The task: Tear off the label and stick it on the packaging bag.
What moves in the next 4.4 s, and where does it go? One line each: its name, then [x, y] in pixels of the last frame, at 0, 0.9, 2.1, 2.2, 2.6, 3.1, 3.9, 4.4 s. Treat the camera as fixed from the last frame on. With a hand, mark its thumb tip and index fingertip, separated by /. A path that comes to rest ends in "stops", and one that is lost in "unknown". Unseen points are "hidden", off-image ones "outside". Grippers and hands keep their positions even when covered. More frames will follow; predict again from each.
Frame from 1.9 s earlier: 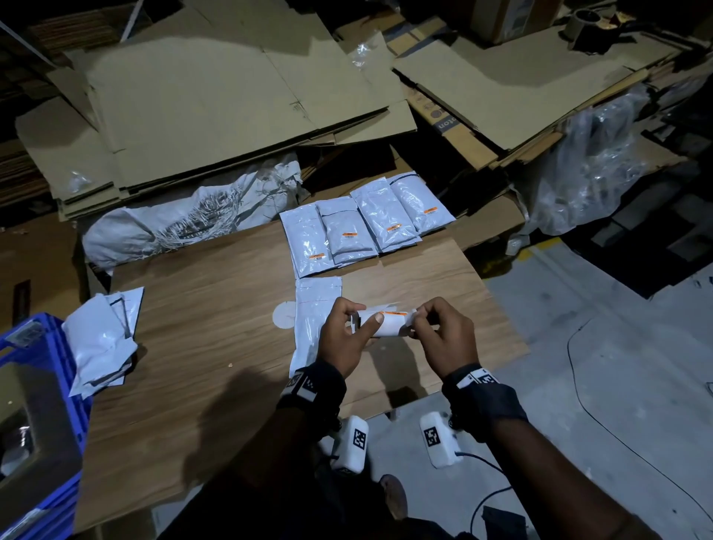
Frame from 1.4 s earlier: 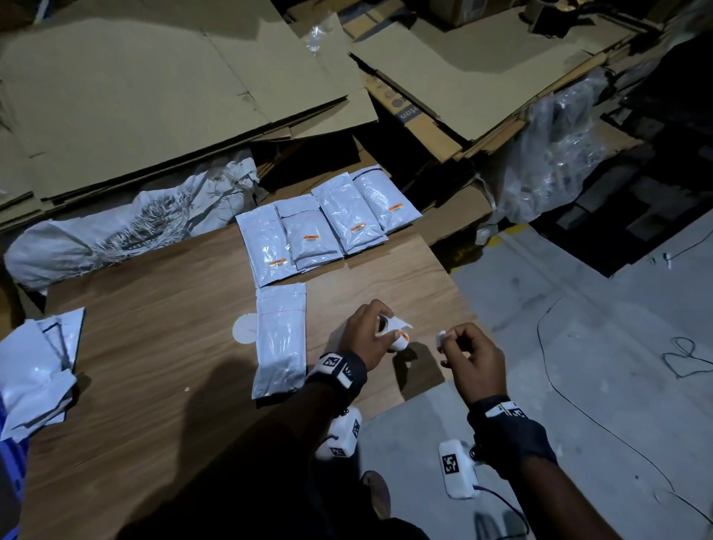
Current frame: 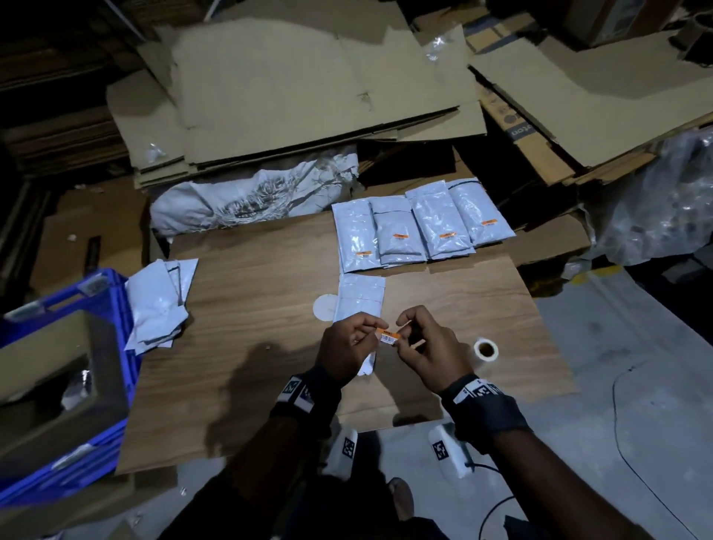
small orange barcode label: [388, 335] [352, 345] [352, 355] [348, 352] [351, 356] [346, 345] [359, 250] [359, 253]
white packaging bag: [359, 310] [359, 310] [357, 321] [356, 320] [356, 321] [345, 304] [353, 232] [356, 232]
left hand: [377, 335]/[386, 328] [344, 346]/[345, 346] [346, 355]/[329, 345] [346, 352]/[327, 343] [344, 356]/[329, 344] [334, 347]/[325, 340] [344, 261]/[340, 252] [344, 266]/[346, 254]
right hand: [402, 343]/[400, 330] [360, 349]/[361, 351] [361, 358]/[372, 349] [354, 353]/[373, 350] [363, 356]/[379, 341] [358, 336]/[365, 327] [370, 257]/[372, 246] [368, 266]/[369, 258]

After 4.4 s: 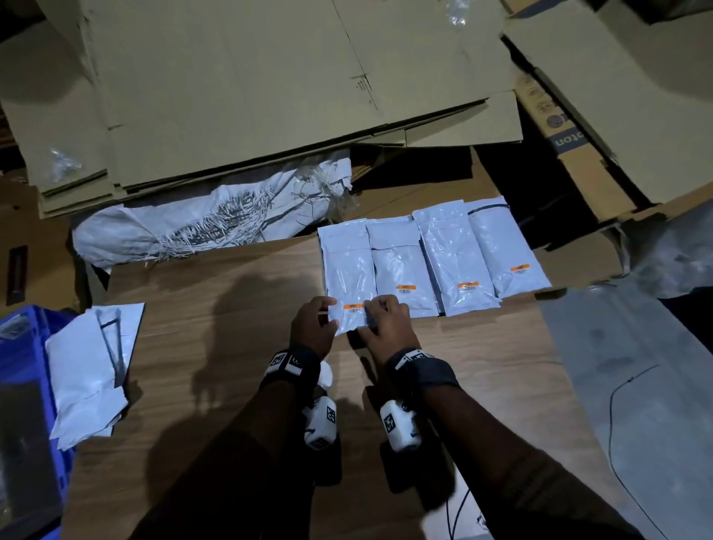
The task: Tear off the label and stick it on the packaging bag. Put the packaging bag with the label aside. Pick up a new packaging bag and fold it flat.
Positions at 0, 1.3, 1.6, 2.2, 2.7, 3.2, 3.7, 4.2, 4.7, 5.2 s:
white packaging bag with black strip: [85, 379] [81, 379] [95, 373] [234, 422] [324, 460] [336, 482] [325, 458] [337, 476] [341, 486] [348, 481]
left hand: [334, 324]/[336, 307] [53, 420]/[48, 405] [92, 416]/[94, 399] [192, 450]/[197, 440] [271, 492]/[269, 429] [297, 508]/[277, 440] [277, 501]/[276, 471] [264, 532]/[277, 526] outside/[300, 490] [317, 517]/[317, 467]
right hand: [364, 330]/[366, 316] [88, 417]/[89, 382] [91, 410]/[109, 387] [277, 436]/[258, 432] [368, 465]/[357, 460] [380, 502]/[375, 451] [374, 476]/[371, 465] [383, 524]/[371, 519] [390, 512]/[382, 493] [336, 493]/[334, 447]

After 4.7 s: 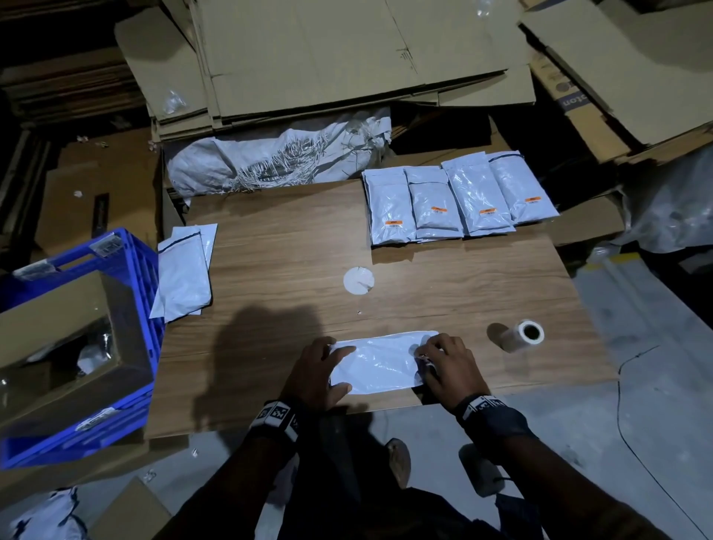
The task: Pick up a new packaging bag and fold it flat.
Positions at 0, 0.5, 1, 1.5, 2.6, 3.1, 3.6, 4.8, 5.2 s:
white packaging bag with black strip: [381, 362] [388, 354] [388, 344] [393, 349] [385, 320] [380, 304] [375, 308] [399, 318] [407, 318]
left hand: [347, 391]/[351, 351] [365, 368]/[364, 338] [366, 383]/[367, 346] [360, 374]/[363, 335] [359, 335]/[359, 312] [361, 337]/[357, 309] [361, 337]/[358, 310] [375, 367]/[375, 338] [385, 370]/[385, 352]
right hand: [424, 369]/[417, 356] [380, 355]/[377, 325] [379, 363]/[380, 333] [418, 365]/[421, 333] [403, 332]/[397, 315] [372, 335]/[374, 307] [382, 333]/[385, 306] [416, 364]/[407, 349] [420, 360]/[411, 341]

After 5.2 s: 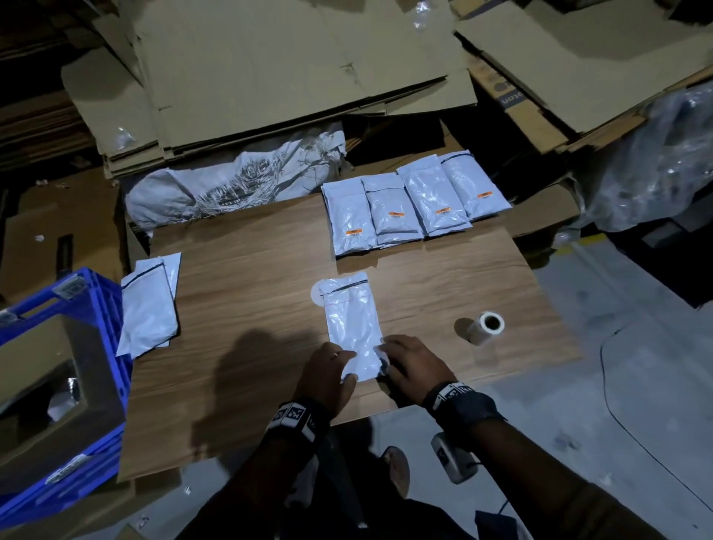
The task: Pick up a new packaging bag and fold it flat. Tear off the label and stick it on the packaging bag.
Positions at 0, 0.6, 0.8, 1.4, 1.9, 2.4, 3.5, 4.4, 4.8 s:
roll of orange and white labels: [485, 327] [483, 328] [478, 319] [424, 275] [401, 273] [381, 280] [404, 290] [383, 300] [364, 298]
white packaging bag with black strip: [352, 325] [365, 343] stops
strip of white backing paper: hidden hidden hidden hidden [434, 283] [418, 291] hidden [436, 283] [412, 297]
left hand: [355, 379]/[355, 361] [417, 346]/[421, 334] [427, 335]/[429, 317] [437, 289]/[429, 261] [421, 286]/[409, 257] [401, 287]/[387, 264] [404, 312]/[385, 254] [400, 301]/[390, 262] [377, 285]/[373, 261]
right hand: [388, 364]/[379, 346] [480, 337]/[475, 312] [481, 329]/[480, 302] [445, 275]/[446, 258] [453, 278]/[432, 262] [431, 278]/[429, 269] [410, 296]/[416, 281] [448, 261]/[461, 221] [439, 292]/[442, 271]

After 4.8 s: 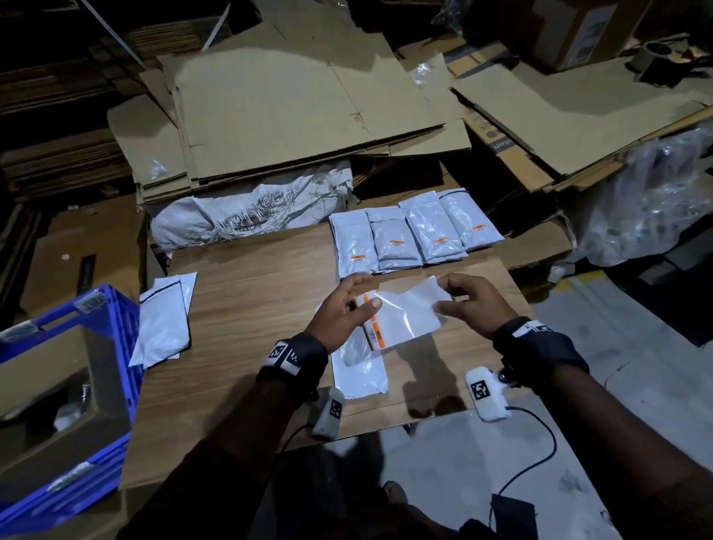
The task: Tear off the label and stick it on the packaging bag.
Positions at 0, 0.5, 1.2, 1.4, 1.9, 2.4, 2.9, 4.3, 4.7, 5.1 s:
roll of orange and white labels: [364, 312] [348, 321] [346, 323] [346, 323] [342, 323] [341, 322] [335, 318] [77, 402] outside [24, 409]
strip of white backing paper: [409, 313] [378, 321] [386, 328] [374, 329] [371, 332] [366, 338] [366, 328] [161, 345] [79, 384] [41, 419]
left hand: [377, 299]/[374, 279] [369, 306]/[362, 277] [362, 302]/[360, 278] [359, 301]/[355, 279] [351, 303]/[352, 288] [349, 305]/[358, 293] [337, 298]/[335, 282] [55, 388]/[53, 378] outside [2, 396]/[11, 391]
right hand: [434, 310]/[436, 291] [378, 319]/[385, 297] [367, 314]/[373, 308] [367, 311]/[373, 311] [362, 309]/[370, 313] [362, 314]/[368, 316] [359, 316]/[359, 304] [134, 338]/[120, 336] [30, 396]/[29, 385] [46, 378]/[51, 377]

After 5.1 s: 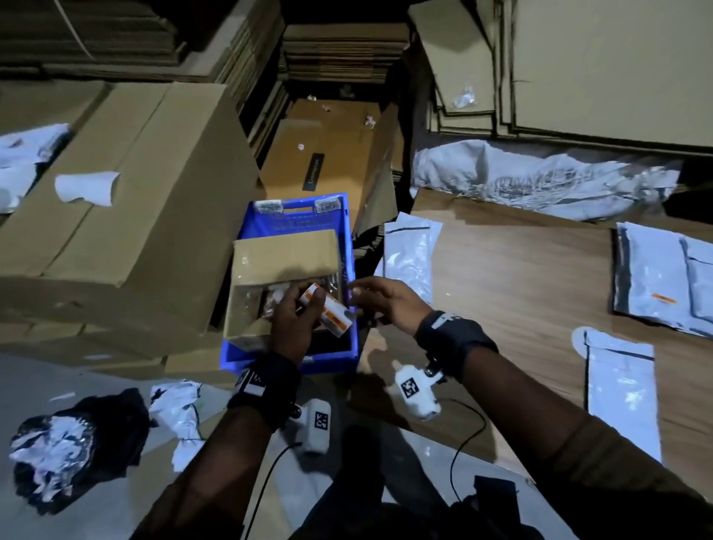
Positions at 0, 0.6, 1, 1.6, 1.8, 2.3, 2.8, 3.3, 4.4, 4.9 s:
roll of orange and white labels: [328, 310] [613, 334] outside outside outside outside outside outside outside outside
left hand: [318, 291]/[320, 287] [608, 328]/[598, 309] outside outside outside outside outside outside outside outside
right hand: [356, 293]/[352, 290] [629, 369]/[628, 341] outside outside outside outside outside outside outside outside

